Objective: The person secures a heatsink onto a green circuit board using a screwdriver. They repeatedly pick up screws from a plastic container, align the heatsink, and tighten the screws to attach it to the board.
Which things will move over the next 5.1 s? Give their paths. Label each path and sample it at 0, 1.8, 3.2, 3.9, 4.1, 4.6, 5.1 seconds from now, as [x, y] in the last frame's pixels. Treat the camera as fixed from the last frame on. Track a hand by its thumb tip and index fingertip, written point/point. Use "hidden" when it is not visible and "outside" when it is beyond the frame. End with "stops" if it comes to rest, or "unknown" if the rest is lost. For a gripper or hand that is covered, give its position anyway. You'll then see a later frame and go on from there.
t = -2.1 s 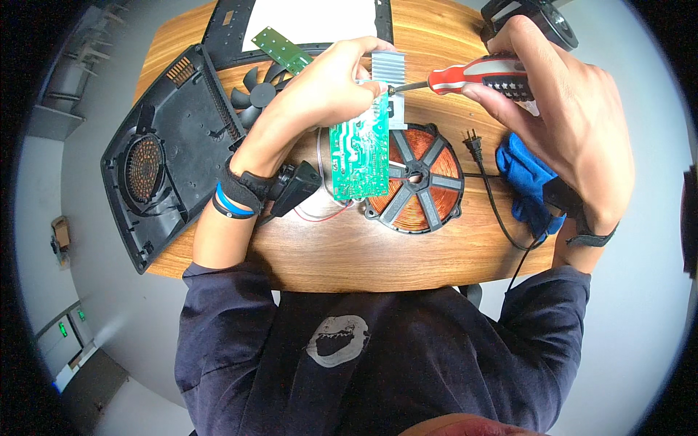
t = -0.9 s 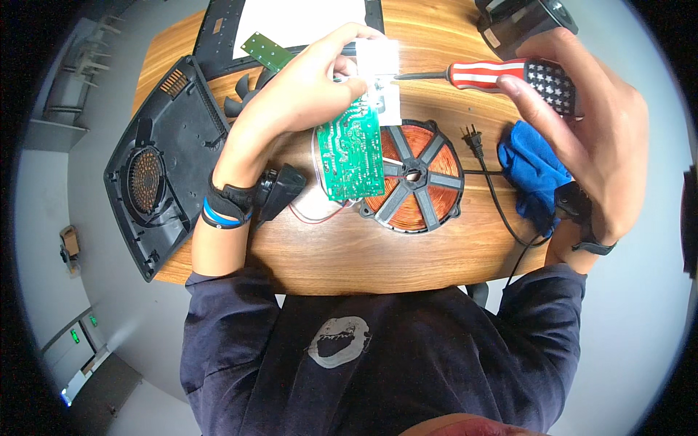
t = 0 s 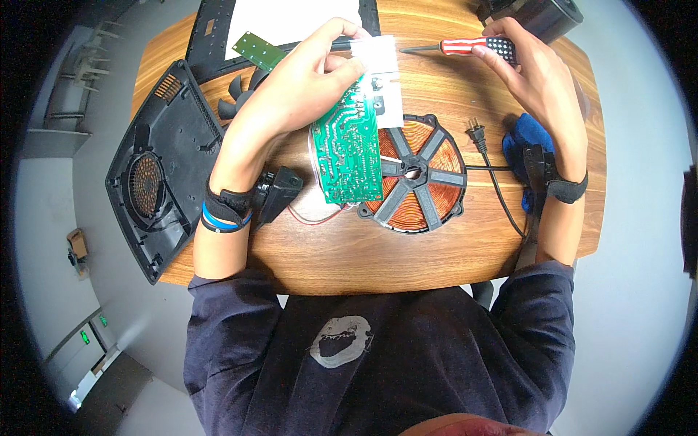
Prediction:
screwdriver with stars-and-stripes handle: [464, 47] [454, 65] [445, 65] [411, 62] [387, 59] [411, 46] [416, 47]
left hand: [365, 67]/[367, 42] [371, 92]/[366, 50] [359, 89]/[368, 34] [366, 89]/[373, 37] [365, 88]/[371, 38] [366, 89]/[375, 40] [359, 88]/[369, 39]
right hand: [478, 51]/[491, 32] [493, 86]/[491, 66] [491, 72]/[477, 42] [455, 60]/[428, 32] [458, 43]/[428, 18] [455, 52]/outside [451, 51]/outside

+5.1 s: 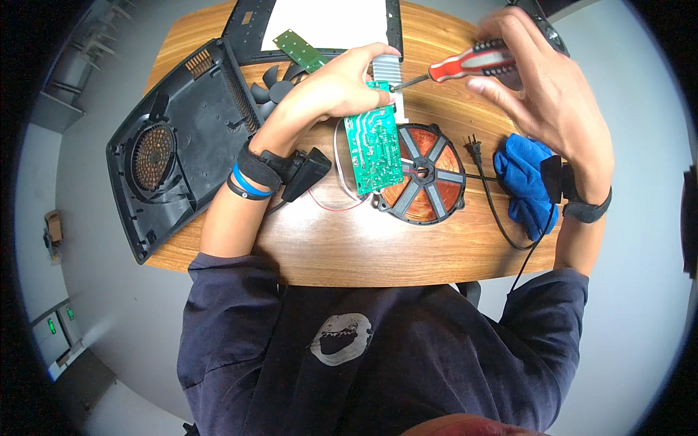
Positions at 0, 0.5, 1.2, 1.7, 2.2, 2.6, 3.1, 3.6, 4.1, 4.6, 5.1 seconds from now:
screwdriver with stars-and-stripes handle: [457, 68] [458, 70] [449, 71] [456, 74] [469, 78] [499, 77] [476, 89] [462, 100] stops
left hand: [384, 97]/[398, 57] [381, 97]/[394, 57] [388, 96]/[399, 55] [383, 96]/[396, 55] [383, 98]/[398, 54] [389, 94]/[394, 56] [385, 93]/[381, 71] [381, 93]/[376, 73] [382, 94]/[375, 76] [386, 95]/[375, 80] [381, 99]/[369, 75]
right hand: [477, 75]/[488, 40] [471, 79]/[481, 39] [468, 73]/[491, 43] [479, 84]/[497, 51] [486, 86]/[511, 70] [517, 85]/[536, 78] [486, 106]/[495, 91] [538, 102]/[544, 106] [538, 139]/[542, 131] [536, 139]/[539, 131] [544, 129]/[544, 122]

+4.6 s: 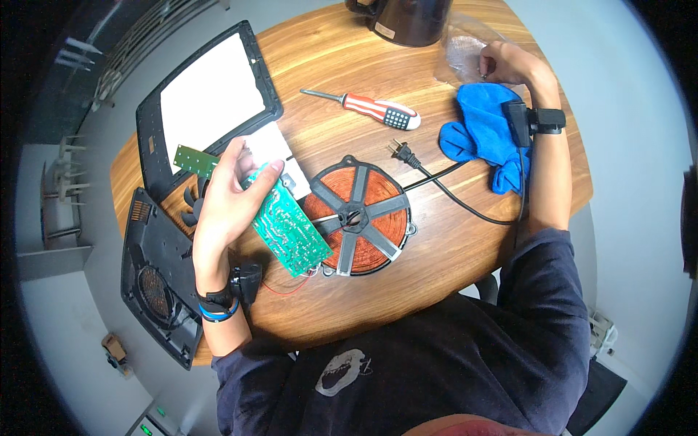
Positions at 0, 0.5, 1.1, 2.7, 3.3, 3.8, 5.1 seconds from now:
clear plastic screw container: [469, 54] [473, 56] [472, 67] [480, 74] [482, 73] [489, 80] [466, 73]
left hand: [278, 162]/[265, 148] [277, 167]/[261, 143] [274, 173]/[257, 150] [271, 181]/[248, 155] stops
right hand: [491, 80]/[489, 69] [491, 66]/[486, 58] [484, 92]/[484, 75] [498, 90]/[496, 73] [484, 100]/[489, 87] [492, 108]/[491, 100] [473, 114]/[456, 106]

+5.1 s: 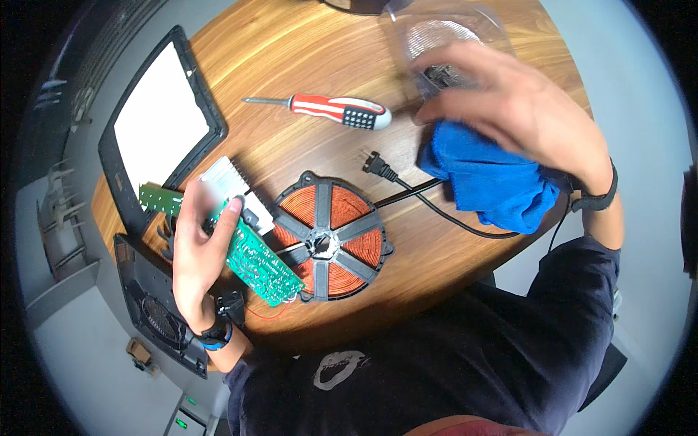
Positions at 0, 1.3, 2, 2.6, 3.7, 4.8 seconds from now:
clear plastic screw container: [449, 52] [463, 57] [452, 55] stops
small metal screw: hidden hidden hidden [456, 57] [424, 87] [290, 217]
left hand: [235, 205]/[211, 180] [237, 202]/[215, 176] [236, 202]/[213, 173] [236, 202]/[210, 171] [253, 221]/[218, 160] [247, 229]/[219, 177]
right hand: [462, 106]/[438, 97] [492, 84]/[477, 48] [455, 57]/[452, 46] [466, 63]/[457, 45] [443, 88]/[436, 74] [304, 212]/[282, 204]

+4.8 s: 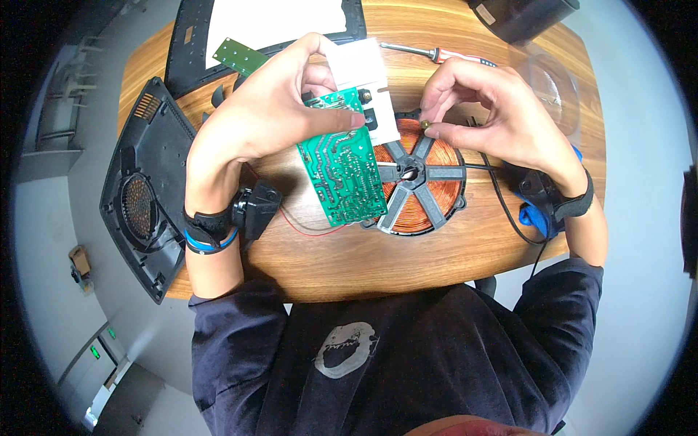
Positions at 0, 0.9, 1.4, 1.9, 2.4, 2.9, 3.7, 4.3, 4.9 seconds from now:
small metal screw: [424, 125] [392, 119] [374, 121] [371, 118] [372, 116] [372, 119] [370, 120] [369, 110] [364, 109]
left hand: [346, 126]/[351, 65] [350, 119]/[352, 61] [348, 114]/[343, 61] [346, 113]/[340, 66] [346, 111]/[344, 63] [347, 110]/[343, 62] [351, 113]/[349, 64] [351, 114]/[346, 62] [347, 110]/[340, 53]
right hand: [437, 128]/[432, 109] [403, 124]/[396, 111] [387, 124]/[381, 111] [383, 124]/[383, 108] [384, 125]/[388, 109] [389, 126]/[389, 107] [391, 129]/[390, 114] [412, 122]/[418, 107] [471, 106]/[485, 92]

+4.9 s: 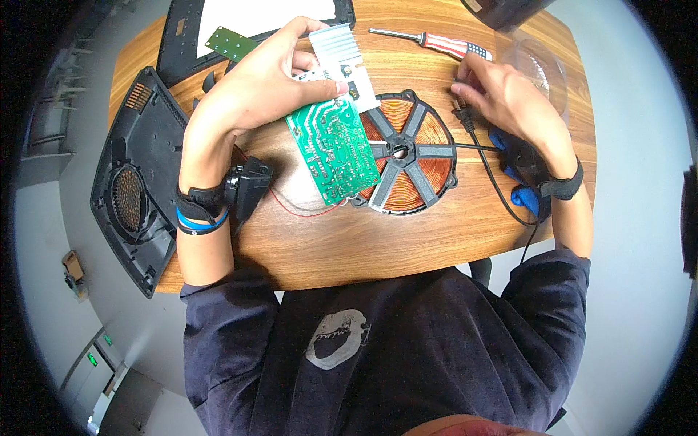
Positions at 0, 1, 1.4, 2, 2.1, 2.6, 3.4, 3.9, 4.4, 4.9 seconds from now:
screwdriver with stars-and-stripes handle: [436, 43] [470, 69] [447, 101] [446, 99] [445, 100] [445, 100] [446, 98] [446, 101] [450, 94] [440, 94]
left hand: [336, 91]/[330, 38] [335, 89]/[334, 31] [332, 87]/[339, 26] [334, 87]/[342, 27] [333, 86]/[341, 27] [331, 84]/[337, 30] [342, 87]/[336, 35] [336, 85]/[330, 36] [338, 85]/[333, 33] [343, 89]/[339, 34]
right hand: [459, 88]/[472, 75] [485, 87]/[497, 67] [462, 118]/[478, 97] [462, 116]/[479, 96] [461, 118]/[478, 96] [460, 120]/[478, 97] [466, 119]/[477, 92] [468, 123]/[469, 90] [473, 114]/[478, 83] [470, 129]/[469, 90]

